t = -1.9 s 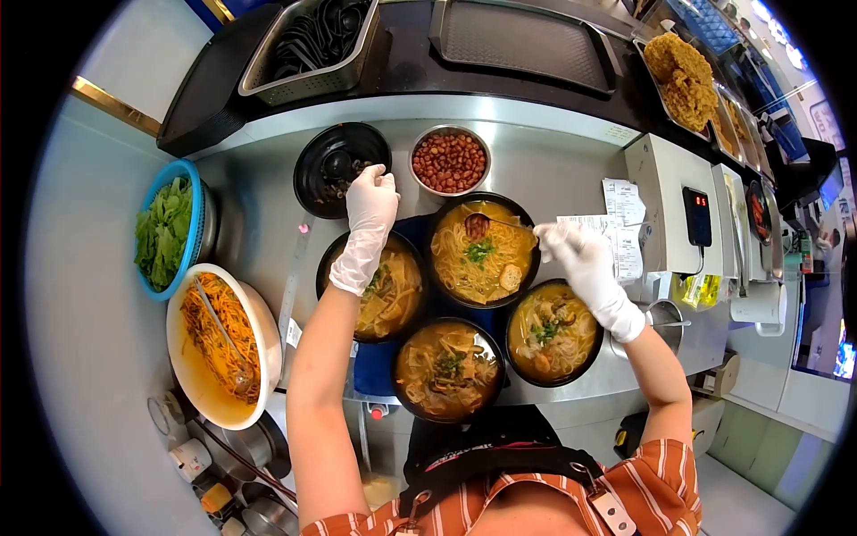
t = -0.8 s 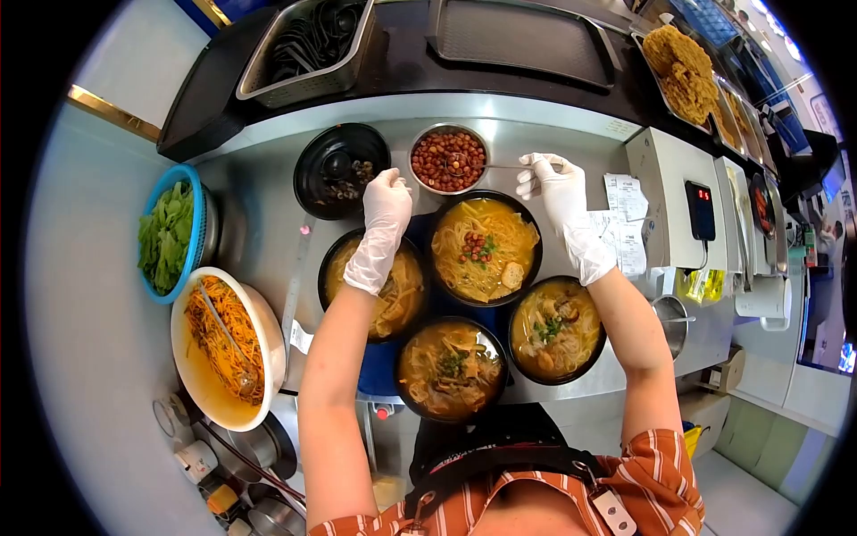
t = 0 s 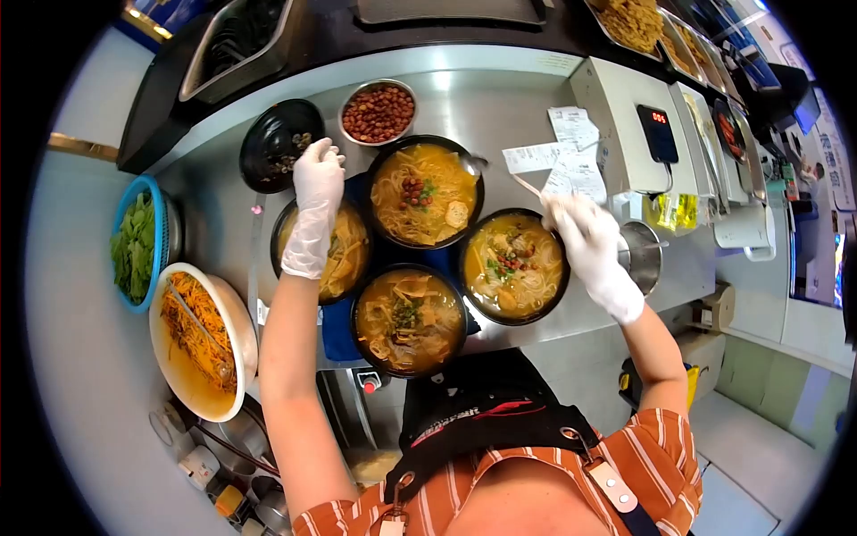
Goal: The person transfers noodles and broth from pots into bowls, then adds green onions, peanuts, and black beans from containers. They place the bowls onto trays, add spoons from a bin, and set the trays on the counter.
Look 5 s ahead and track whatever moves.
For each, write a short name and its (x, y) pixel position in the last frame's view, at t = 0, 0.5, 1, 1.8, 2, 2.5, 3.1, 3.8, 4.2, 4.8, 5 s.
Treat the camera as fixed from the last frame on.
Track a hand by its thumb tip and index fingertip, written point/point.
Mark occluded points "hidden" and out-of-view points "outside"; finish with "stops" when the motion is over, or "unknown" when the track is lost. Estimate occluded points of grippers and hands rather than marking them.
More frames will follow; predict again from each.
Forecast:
long-handled metal spoon: (509, 176) (406, 126) (419, 109) (332, 232) (357, 140) (416, 115) (411, 116) (420, 186) (414, 263) (397, 108) (397, 108)
left hand: (332, 148)/(331, 139) (280, 211)/(279, 194) (263, 297)/(263, 283) unknown
right hand: (553, 212)/(544, 198) (407, 117)/(406, 120) (442, 92)/(433, 101) (349, 240)/(342, 234) (373, 155)/(368, 148) (430, 99)/(420, 109) (433, 98)/(424, 107) (463, 154)/(450, 166) (453, 292)/(444, 287) (435, 91)/(450, 82) (358, 105)/(362, 80)

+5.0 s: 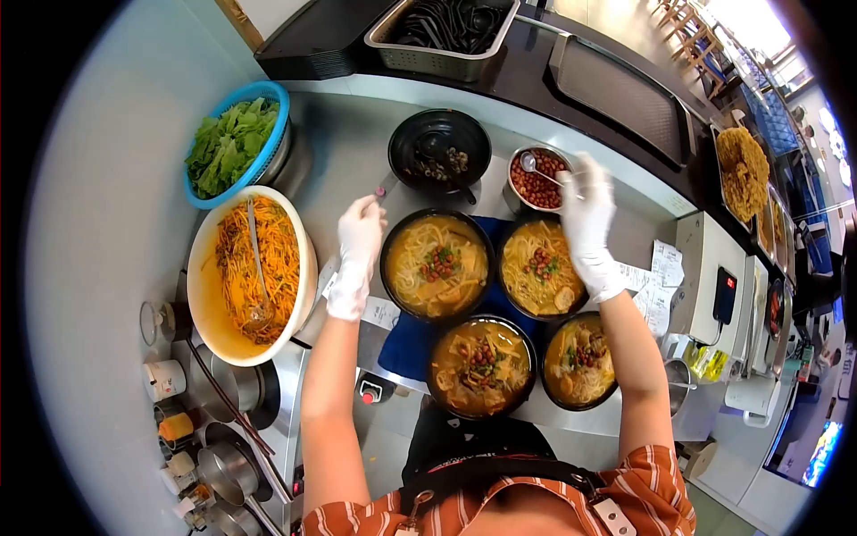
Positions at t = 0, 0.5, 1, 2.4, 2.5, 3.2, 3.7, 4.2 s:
black bowl of dark topping: (439, 151) (440, 149) (421, 140) (368, 180) (356, 181) (404, 191) (424, 182) (430, 179)
black ladle: (461, 182) (460, 138) (442, 167) (470, 218) (474, 239) (458, 186) (454, 225) (484, 182)
left hand: (375, 204)/(376, 197) (409, 171)/(412, 171) (392, 160)/(393, 167) (347, 217)/(351, 211) (337, 222)/(340, 215) (369, 227)/(377, 222) (386, 216)/(392, 212) (392, 211)/(401, 204)
right hand: (562, 177)/(574, 158) (486, 167)/(491, 161) (473, 186)/(477, 190) (516, 249)/(512, 244) (520, 268)/(517, 259) (493, 232)/(495, 233) (484, 243)/(482, 255) (521, 238)/(521, 233)

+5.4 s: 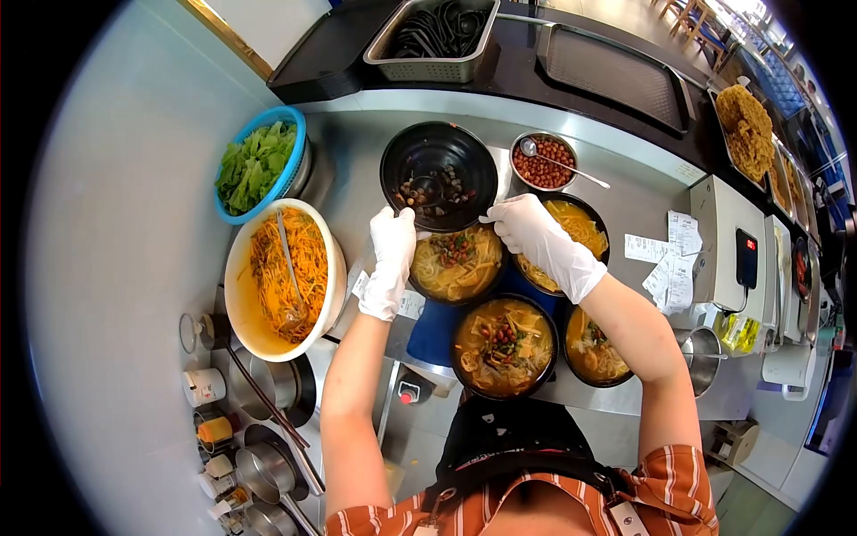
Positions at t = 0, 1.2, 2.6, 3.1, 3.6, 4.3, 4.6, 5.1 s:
black bowl of dark topping: (438, 176) (452, 175) (412, 176) (380, 177) (441, 172) (477, 167) (491, 193) (511, 225)
black ladle: (458, 205) (567, 205) (497, 223) (466, 187) (472, 181) (492, 205) (554, 249) (653, 335)
left hand: (413, 208)/(420, 203) (419, 206)/(426, 205) (381, 212)/(389, 206) (358, 212)/(364, 206) (404, 192)/(404, 201) (439, 196)/(440, 202) (454, 224)/(461, 225) (471, 256)/(479, 256)
right hand: (489, 213)/(484, 219) (606, 239)/(600, 236) (546, 262)/(544, 249) (511, 236)/(509, 220) (512, 231)/(513, 230) (516, 223)/(521, 232) (585, 276)/(579, 281) (658, 384)/(662, 369)

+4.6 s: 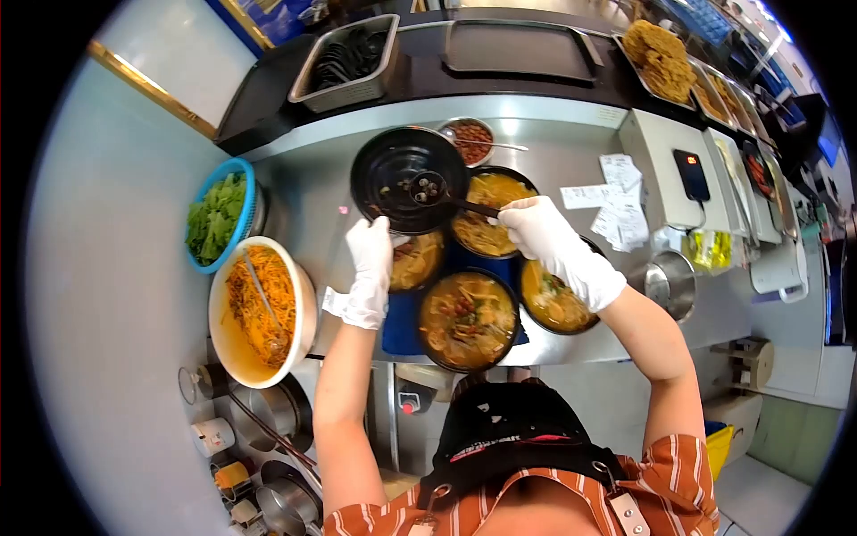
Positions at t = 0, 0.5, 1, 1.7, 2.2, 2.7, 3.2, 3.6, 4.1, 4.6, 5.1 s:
black bowl of dark topping: (408, 180) (428, 199) (456, 204) (438, 200) (430, 192) (433, 194) (437, 188) (434, 191) (425, 199) (411, 193) (402, 201)
black ladle: (463, 204) (595, 259) (516, 194) (467, 217) (480, 206) (476, 207) (461, 216) (456, 227) (472, 195) (435, 232) (433, 228)
left hand: (383, 214)/(390, 213) (402, 236)/(409, 234) (424, 243)/(429, 234) (403, 235)/(407, 234) (396, 229)/(401, 221) (400, 225)/(402, 218) (401, 220)/(406, 212) (401, 222)/(409, 217) (387, 224)/(394, 225) (385, 220)/(390, 222) (373, 234)/(380, 229)
right hand: (499, 219)/(496, 226) (624, 310)/(623, 293) (564, 251)/(561, 235) (522, 264)/(519, 257) (525, 264)/(525, 256) (510, 245)/(515, 248) (492, 233)/(491, 238) (497, 233)/(490, 244) (510, 224)/(514, 225) (458, 251)/(465, 262) (468, 239)/(471, 250)

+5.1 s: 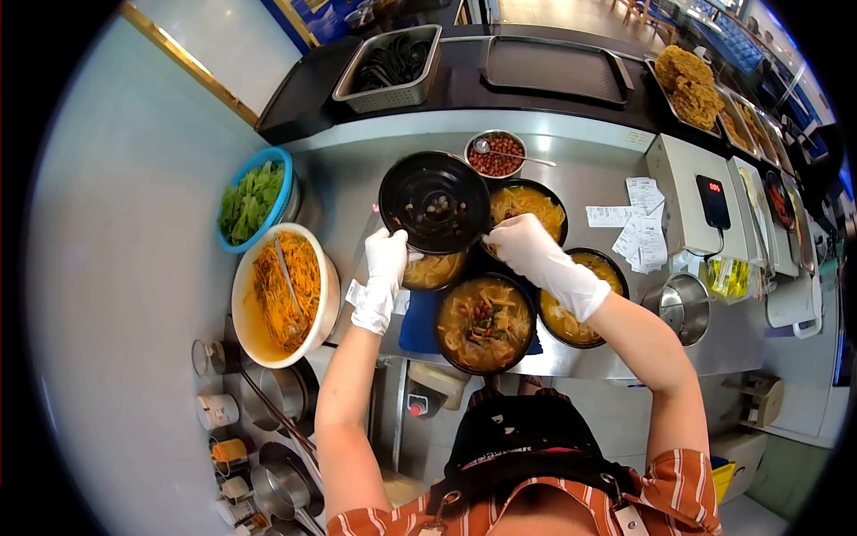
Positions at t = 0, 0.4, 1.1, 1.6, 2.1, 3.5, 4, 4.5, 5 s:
black bowl of dark topping: (434, 202) (394, 220) (404, 227) (410, 228) (401, 232) (408, 156) stops
black ladle: (461, 230) (509, 277) (492, 222) (468, 234) (499, 262) (424, 170) stops
black bowl of noodle soup with a round slice: (524, 218) (524, 218) (524, 218) (524, 218) (524, 218) (524, 218) (518, 224) (531, 217) (576, 205)
left hand: (403, 231)/(410, 227) (370, 251)/(377, 248) (375, 259)/(381, 251) (376, 257)/(383, 248) (370, 262)/(375, 254) (403, 190)/(404, 192) (480, 248)/(479, 248) (496, 237)/(484, 235) (536, 212)/(526, 212)
right hand: (492, 241)/(494, 252) (545, 310)/(539, 306) (527, 274)/(525, 258) (511, 279)/(506, 270) (548, 310)/(530, 284) (632, 237)/(622, 235) (555, 195)/(549, 198) (571, 195)/(564, 198) (620, 190)/(611, 193)

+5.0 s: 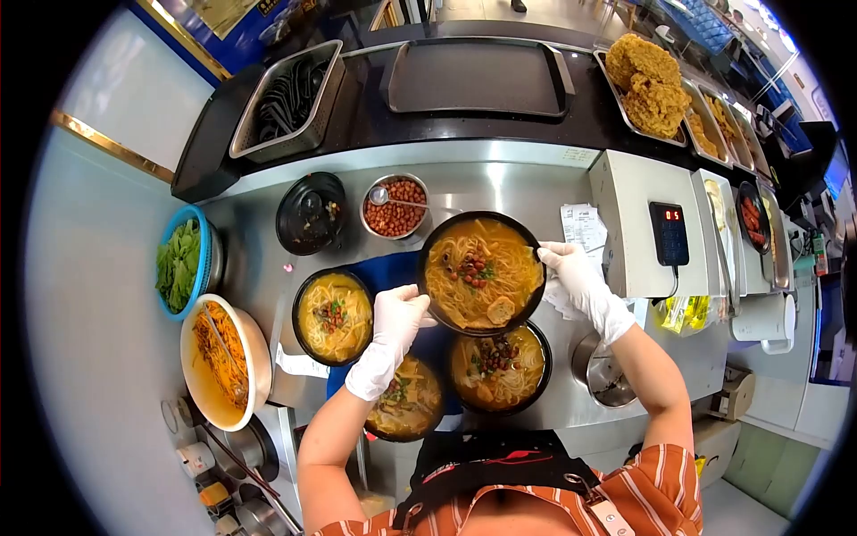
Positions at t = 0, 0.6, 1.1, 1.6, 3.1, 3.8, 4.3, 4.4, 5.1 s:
black bowl of noodle soup with a round slice: (482, 272) (471, 120) (441, 70) (431, 61) stops
black bowl of noodle soup: (498, 366) (498, 366) (498, 366) (498, 366) (498, 366) (498, 366) (508, 354) (514, 344) (545, 113)
black soup spoon: hidden hidden hidden hidden (431, 28) hidden hidden hidden (465, 39)
left hand: (428, 295)/(422, 287) (411, 135)/(412, 132) (398, 77)/(398, 77) (380, 65)/(381, 64) (399, 197)/(406, 198) (441, 334)/(451, 328) (457, 331)/(472, 323) (462, 320)/(478, 312) (484, 95)/(499, 98)
right hand: (539, 251)/(528, 252) (534, 102)/(521, 105) (486, 57)/(478, 63) (476, 49)/(469, 56) (463, 55)/(467, 50) (558, 384)/(559, 376) (562, 364)/(546, 363) (573, 353)/(554, 351) (601, 103)/(573, 112)

